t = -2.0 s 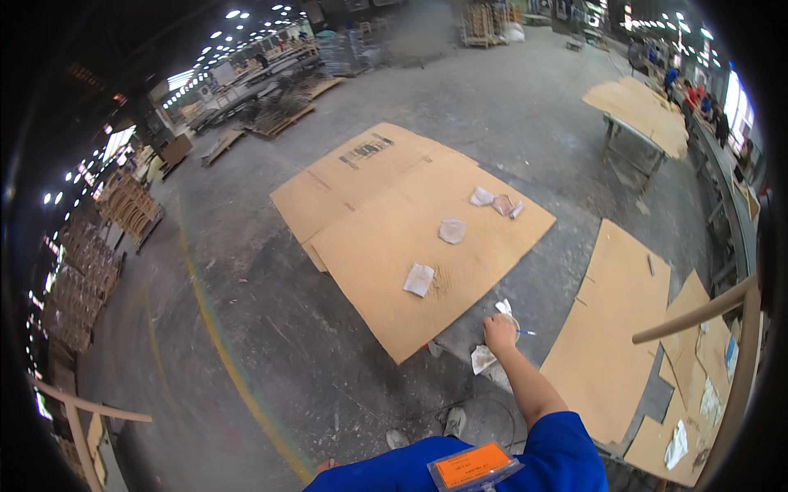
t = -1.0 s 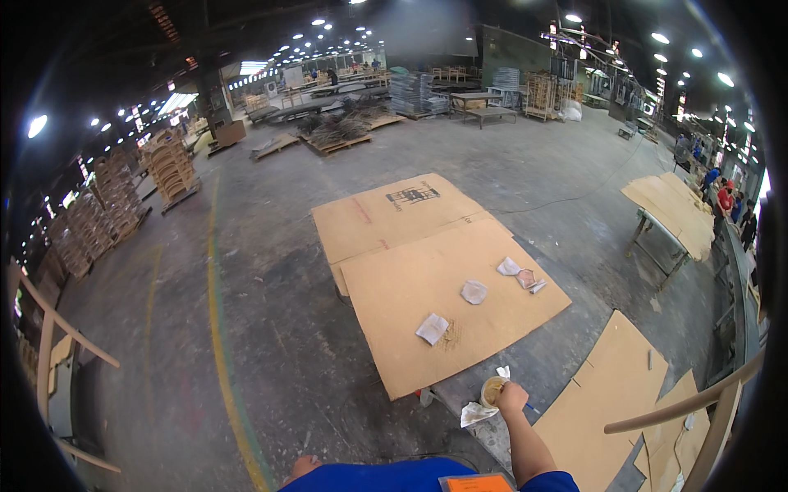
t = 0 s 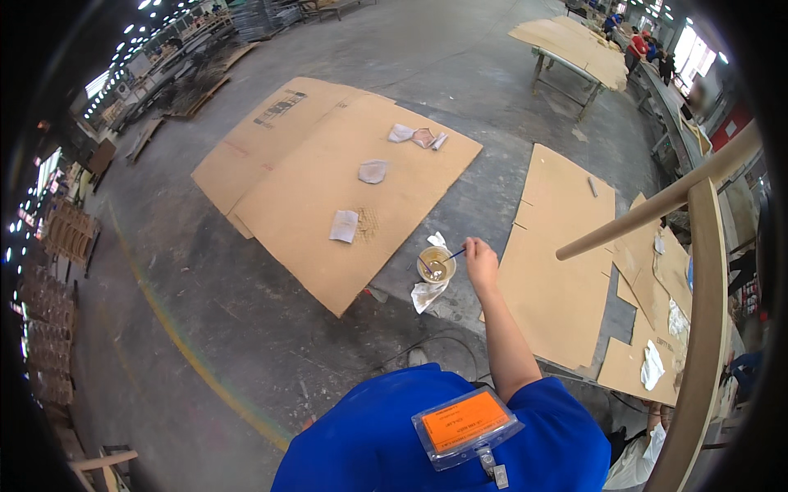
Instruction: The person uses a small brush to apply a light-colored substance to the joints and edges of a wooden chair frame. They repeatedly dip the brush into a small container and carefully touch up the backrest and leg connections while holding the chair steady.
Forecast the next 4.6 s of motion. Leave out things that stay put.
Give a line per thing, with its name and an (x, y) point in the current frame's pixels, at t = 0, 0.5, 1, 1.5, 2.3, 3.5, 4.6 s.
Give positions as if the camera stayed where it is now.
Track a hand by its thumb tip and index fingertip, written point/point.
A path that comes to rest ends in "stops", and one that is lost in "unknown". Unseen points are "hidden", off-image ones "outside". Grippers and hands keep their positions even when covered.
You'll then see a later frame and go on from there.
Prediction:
small blue paintbrush: (457, 253) (452, 262) (458, 293) (452, 294) (323, 410) hidden hidden
wooden chair back frame: (705, 332) (705, 332) (705, 332) (705, 332) (705, 332) (702, 332) (633, 289)
small gray sandpaper roll: hidden hidden hidden (301, 415) (273, 441) hidden (670, 375)
left hand: (318, 416)/(318, 419) (310, 412)/(311, 416) (314, 407)/(309, 409) (308, 417)/(308, 420) (280, 443)/(286, 438) (579, 473)/(593, 451) (673, 378)/(707, 363)
right hand: (468, 241)/(467, 246) (456, 255)/(457, 257) (470, 282)/(462, 290) (465, 291)/(457, 294) (334, 417)/(330, 406) unknown

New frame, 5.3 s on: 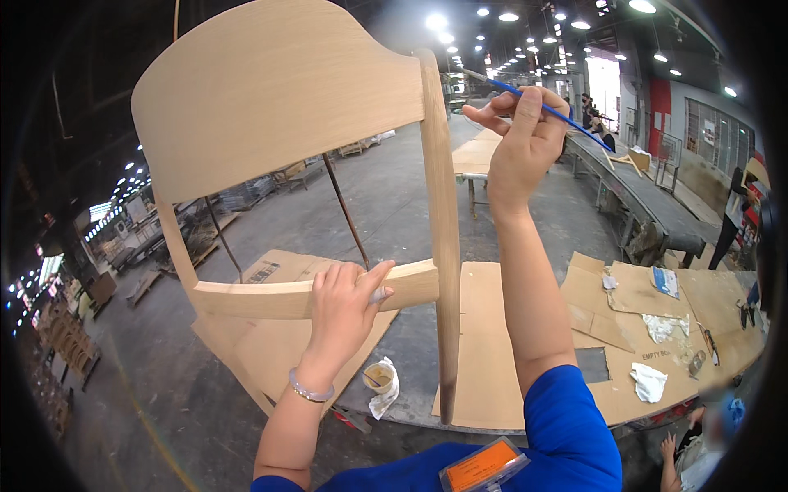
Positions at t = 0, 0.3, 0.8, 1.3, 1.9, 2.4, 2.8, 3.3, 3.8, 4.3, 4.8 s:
small blue paintbrush: (542, 106) (506, 90) (489, 84) (471, 82) (451, 76) (440, 74) (427, 73) (407, 74) (389, 75) (371, 77) (353, 81)
wooden chair back frame: (318, 296) (308, 303) (304, 306) (298, 308) (290, 314) (284, 317) (280, 318) (274, 321) (266, 323) (260, 324) (255, 326)
small gray sandpaper roll: (379, 294) (368, 296) (360, 295) (352, 295) (341, 300) (334, 301) (327, 301) (317, 303) (305, 305) (295, 306) (285, 308)
left hand: (385, 291)/(390, 264) (376, 291)/(380, 264) (369, 290)/(371, 263) (360, 290)/(361, 262) (348, 294)/(349, 265) (342, 296)/(341, 268) (334, 297)/(332, 269) (323, 298)/(321, 270) (310, 301)/(310, 271) (304, 302)/(299, 274) (291, 303)/(288, 274)
right hand: (532, 91)/(521, 89) (497, 76)/(488, 79) (474, 71)/(470, 74) (457, 70)/(451, 72) (435, 66)/(429, 66) (421, 65)/(415, 67) (409, 63)/(403, 65) (389, 65)/(384, 69) (370, 66)/(368, 71) (350, 70)/(350, 73) (334, 75)/(336, 77)

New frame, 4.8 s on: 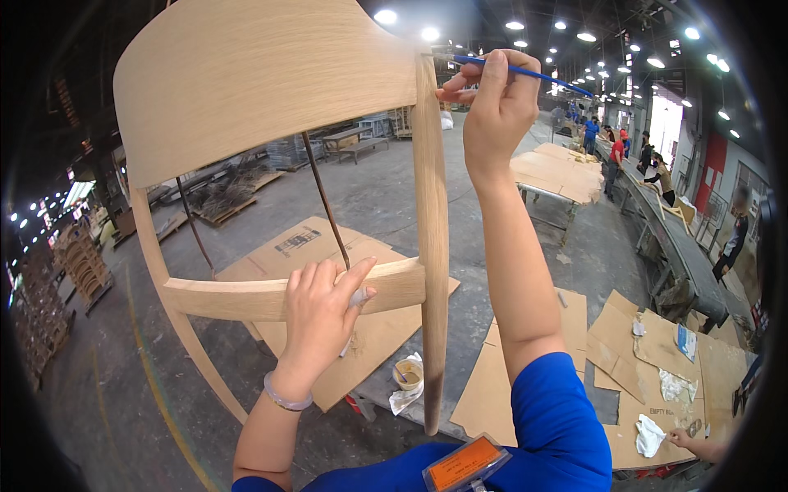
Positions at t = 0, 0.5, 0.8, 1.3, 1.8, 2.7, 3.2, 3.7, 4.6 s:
small blue paintbrush: (510, 68) (492, 70) (482, 66) (466, 64) (454, 64) (420, 56) (398, 58) (378, 59) (375, 95)
wooden chair back frame: (295, 299) (283, 297) (278, 297) (267, 298) (257, 302) (237, 308) (226, 310) (216, 310) (201, 308)
small gray sandpaper roll: (358, 296) (347, 294) (339, 295) (327, 296) (317, 298) (296, 301) (283, 303) (272, 302) (253, 303)
left hand: (366, 292)/(371, 258) (355, 291)/(358, 258) (348, 291)/(351, 258) (332, 291)/(339, 259) (326, 294)/(327, 262) (304, 298)/(305, 266) (291, 299)/(291, 268) (281, 300)/(279, 269) (259, 297)/(258, 266)
right hand: (493, 53)/(488, 56) (479, 54)/(471, 58) (465, 52)/(458, 57) (446, 50)/(442, 54) (436, 53)/(430, 55) (396, 44)/(393, 48) (375, 47)/(375, 51) (353, 49)/(355, 53) (362, 85)/(355, 84)

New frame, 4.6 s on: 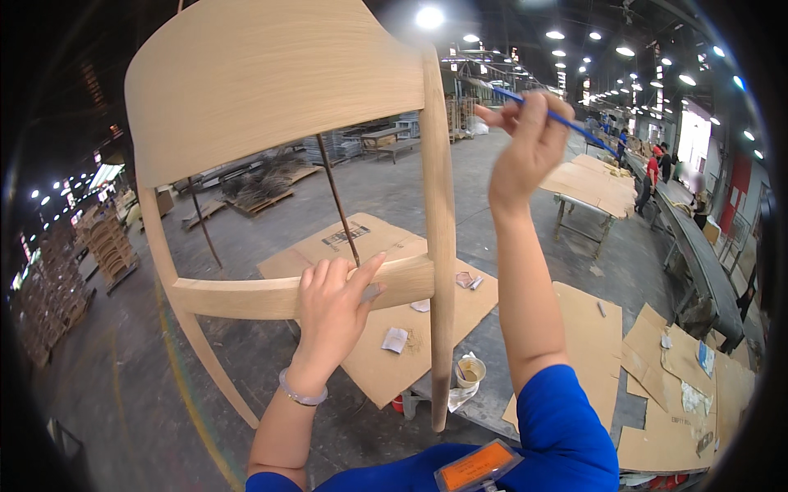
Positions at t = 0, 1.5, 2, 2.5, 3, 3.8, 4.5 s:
small blue paintbrush: (542, 111) (488, 202) (420, 78) (358, 92) (319, 91) (319, 70) (291, 90)
wooden chair back frame: (303, 296) (264, 287) (252, 285) (248, 292) (245, 294) (225, 306) (214, 312)
small gray sandpaper roll: (369, 293) (453, 208) (392, 78) (338, 84) (309, 82) (305, 75) (275, 83)
left hand: (373, 287)/(381, 254) (345, 270)/(337, 253) (317, 273)/(308, 258) (312, 277)/(299, 263) (294, 283)/(282, 272) (281, 288)/(269, 277) (270, 292)/(258, 281)
right hand: (535, 99)/(522, 96) (453, 216)/(453, 201) (409, 90)/(407, 78) (367, 83)/(348, 74) (337, 85)/(321, 79) (321, 81)/(307, 68) (300, 88)/(281, 87)

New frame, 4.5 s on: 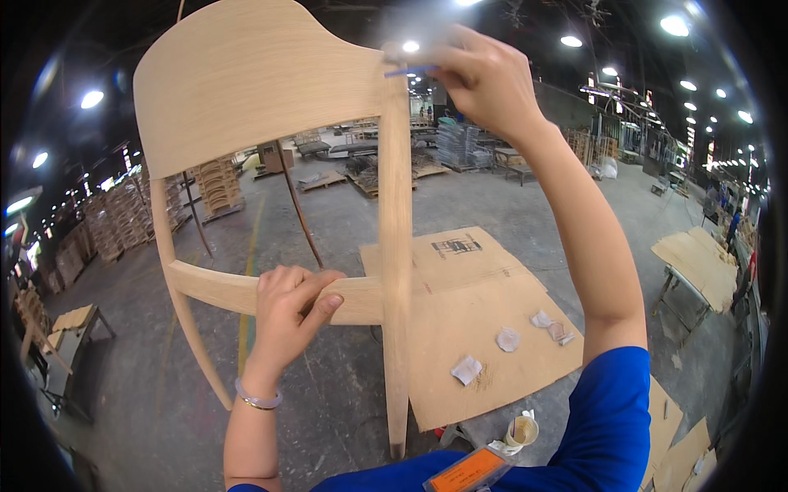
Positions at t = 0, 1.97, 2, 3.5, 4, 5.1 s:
small blue paintbrush: (421, 69) (362, 311) (362, 310) (82, 165) (82, 174) (81, 180)
wooden chair back frame: (273, 296) (251, 265) (248, 265) (188, 298) (176, 301) (175, 298)
small gray sandpaper roll: (401, 57) hidden hidden (135, 346) stops
left hand: (343, 297)/(336, 280) (133, 298)/(139, 291) (134, 295)/(141, 286) (146, 328)/(138, 312) (141, 334)/(135, 317) (143, 334)/(137, 317)
right hand: (432, 70)/(408, 63) (348, 301)/(329, 307) (350, 298)/(332, 303) (76, 174)/(78, 168) (82, 182)/(82, 176) (79, 187)/(80, 181)

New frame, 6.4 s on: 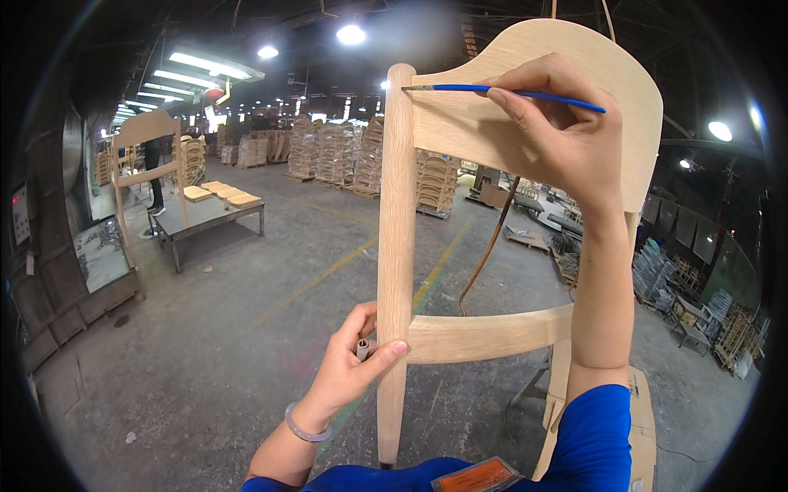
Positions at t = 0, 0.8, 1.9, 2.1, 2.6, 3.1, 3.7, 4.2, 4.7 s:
small blue paintbrush: (505, 90) (465, 86) (432, 76) (427, 75) (409, 72) (398, 74) (379, 71) (357, 73) (348, 79)
wooden chair back frame: (492, 337) (469, 327) (447, 325) (444, 324) (432, 319) (424, 316) (411, 309) (395, 304) (388, 292)
small gray sandpaper roll: (362, 349) (341, 338) (320, 337) (317, 336) (308, 331) (304, 328) (294, 322) (285, 316) (283, 310)
left hand: (406, 344)/(394, 308) (382, 334)/(375, 302) (357, 332)/(354, 299) (354, 331)/(351, 298) (344, 325)/(340, 293) (339, 322)/(336, 291) (328, 316)/(326, 287) (316, 310)/(315, 281) (314, 304)/(312, 278)
right hand: (494, 96)/(498, 90) (460, 92)/(461, 85) (425, 81)/(428, 75) (419, 80)/(423, 73) (403, 78)/(404, 71) (392, 79)/(395, 73) (373, 77)/(377, 71) (354, 79)/(357, 73) (344, 82)/(347, 78)

